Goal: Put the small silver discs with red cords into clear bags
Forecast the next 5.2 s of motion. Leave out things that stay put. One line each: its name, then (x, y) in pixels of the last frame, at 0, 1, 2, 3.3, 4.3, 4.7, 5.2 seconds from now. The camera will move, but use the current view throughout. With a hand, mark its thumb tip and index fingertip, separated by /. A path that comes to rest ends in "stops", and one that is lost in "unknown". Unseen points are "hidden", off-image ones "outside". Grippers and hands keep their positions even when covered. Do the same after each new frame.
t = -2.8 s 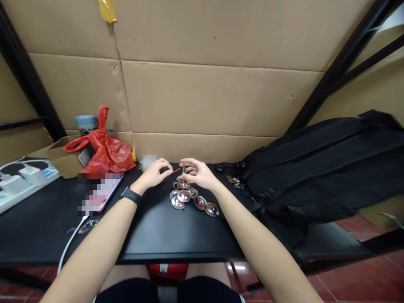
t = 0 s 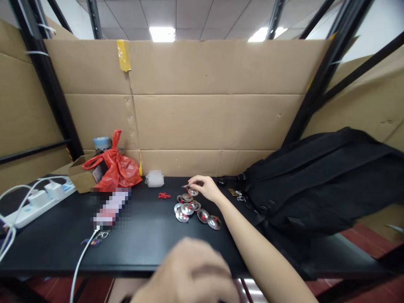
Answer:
small silver disc: (187, 186) (182, 183) (208, 190) hidden hidden hidden hidden
small silver disc: (193, 192) (193, 192) (193, 192) (194, 192) (185, 184) (202, 185) (209, 193)
short red cord: hidden hidden (196, 188) (196, 189) (187, 184) (171, 189) (166, 193)
right hand: (204, 185)/(203, 185) (200, 180)/(196, 178) (223, 195)/(220, 189) (211, 191)/(209, 192) (198, 190)/(196, 179) (213, 191)/(212, 183) (223, 197)/(222, 192)

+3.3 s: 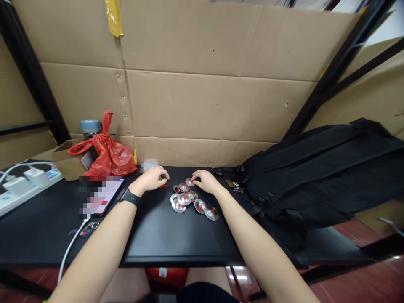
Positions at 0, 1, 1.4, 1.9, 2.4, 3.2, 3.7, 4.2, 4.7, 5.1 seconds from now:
small silver disc: (190, 182) (181, 173) (199, 175) (205, 183) hidden hidden hidden hidden hidden hidden
small silver disc: hidden hidden (184, 187) (184, 187) (184, 187) (177, 175) (180, 176) (199, 175) (205, 183) hidden
short red cord: (193, 179) (183, 174) (166, 179) (160, 182) hidden hidden hidden hidden hidden hidden
short red cord: hidden hidden hidden hidden hidden (179, 176) (180, 178) (162, 178) (161, 183) hidden
left hand: (180, 180)/(183, 181) (194, 175)/(196, 175) (178, 178)/(179, 178) (174, 181)/(176, 181) (180, 180)/(183, 181) (190, 176)/(191, 176) (192, 177)/(193, 178) (174, 177)/(173, 179) (176, 179)/(176, 181) (196, 185)/(200, 185)
right hand: (207, 181)/(206, 182) (195, 181)/(193, 169) (210, 181)/(209, 173) (220, 187)/(219, 182) (202, 184)/(201, 183) (194, 176)/(193, 177) (192, 182)/(196, 178) (213, 180)/(214, 177) (219, 186)/(217, 181) (215, 184)/(212, 180)

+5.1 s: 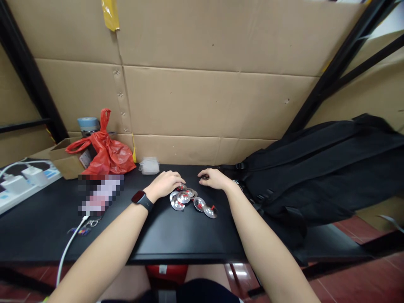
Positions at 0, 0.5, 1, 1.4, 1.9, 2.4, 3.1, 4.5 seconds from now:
small silver disc: (180, 187) (181, 187) (182, 186) (182, 171) (187, 171) (203, 179) (205, 180) hidden
small silver disc: hidden hidden hidden (177, 187) (177, 187) (177, 187) (178, 187) (206, 180)
short red cord: hidden hidden hidden (183, 173) (178, 172) (161, 181) hidden hidden
left hand: (195, 183)/(199, 183) (193, 185)/(200, 187) (196, 183)/(195, 183) (195, 170)/(195, 172) (188, 172)/(188, 174) (173, 179)/(174, 180) (191, 187)/(193, 189) (171, 176)/(172, 178)
right hand: (214, 182)/(212, 178) (213, 182)/(210, 177) (205, 183)/(201, 175) (195, 182)/(195, 166) (199, 179)/(199, 169) (215, 184)/(213, 176) (219, 184)/(216, 178) (218, 179)/(216, 176)

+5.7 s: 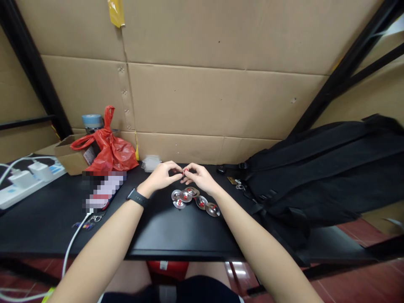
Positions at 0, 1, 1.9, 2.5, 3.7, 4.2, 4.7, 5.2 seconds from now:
small silver disc: (185, 173) (204, 178) hidden hidden hidden hidden hidden hidden
small silver disc: (186, 196) (186, 196) (186, 196) (186, 168) (178, 173) (207, 179) (207, 178) hidden
short red cord: (186, 172) (162, 177) hidden hidden hidden hidden hidden hidden
short red cord: hidden hidden hidden (181, 171) (178, 174) (163, 175) (161, 178) hidden
left hand: (195, 175)/(196, 174) (172, 176)/(173, 178) (178, 174)/(178, 174) (189, 178)/(190, 179) (192, 174)/(192, 178) (172, 175)/(173, 177) (174, 177)/(173, 178) (185, 177)/(188, 179)
right hand: (196, 171)/(199, 172) (214, 180)/(215, 175) (211, 189)/(205, 179) (199, 174)/(198, 166) (193, 178)/(194, 164) (221, 181)/(219, 177) (215, 185)/(210, 178) (203, 190)/(200, 187)

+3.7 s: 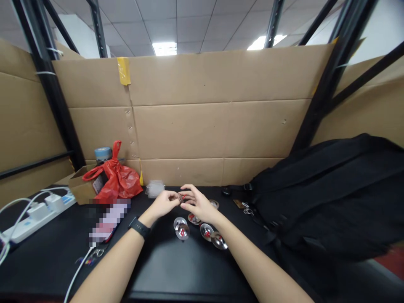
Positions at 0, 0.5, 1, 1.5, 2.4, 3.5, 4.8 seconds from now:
small silver disc: (181, 199) (212, 203) (212, 202) hidden hidden hidden hidden
small silver disc: (194, 218) (194, 218) (194, 218) (195, 218) (183, 199) (213, 202) hidden
short red cord: (181, 199) (167, 201) (166, 204) hidden hidden hidden hidden
short red cord: hidden hidden hidden hidden (184, 197) (166, 201) hidden
left hand: (195, 199)/(195, 203) (176, 200)/(177, 202) (178, 202)/(178, 203) (189, 202)/(192, 204) (194, 203)/(196, 201) (177, 200)/(178, 202) (181, 200)/(184, 201)
right hand: (196, 203)/(196, 189) (227, 205)/(225, 200) (220, 210)/(215, 202) (208, 216)/(204, 212) (197, 199)/(199, 199) (227, 206)/(225, 197) (199, 233)/(193, 224)

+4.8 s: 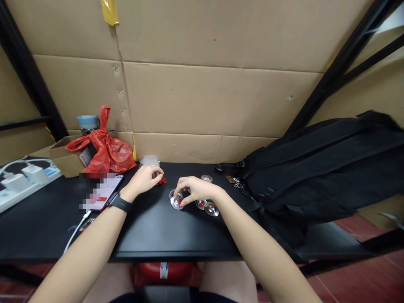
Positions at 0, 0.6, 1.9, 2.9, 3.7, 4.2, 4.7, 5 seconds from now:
small silver disc: (178, 201) (174, 179) (207, 178) (207, 179) (207, 179) (207, 179) hidden hidden
small silver disc: (173, 195) (173, 195) (173, 195) (178, 196) (176, 174) (174, 177) (206, 174) (207, 179)
short red cord: (179, 202) (178, 180) (161, 176) hidden hidden hidden hidden hidden
short red cord: hidden (176, 198) (176, 198) (179, 197) (179, 174) (177, 177) (157, 171) (158, 178)
left hand: (176, 175)/(178, 176) (186, 179)/(187, 178) (174, 175)/(174, 176) (176, 173)/(179, 171) (188, 176)/(190, 174) (185, 177)/(184, 181) (170, 171)/(168, 174) (171, 176)/(170, 179)
right hand: (194, 204)/(188, 196) (190, 178)/(192, 179) (220, 183)/(219, 175) (197, 204)/(187, 196) (188, 183)/(193, 170) (186, 185)/(185, 171) (218, 178)/(217, 170) (220, 183)/(219, 176)

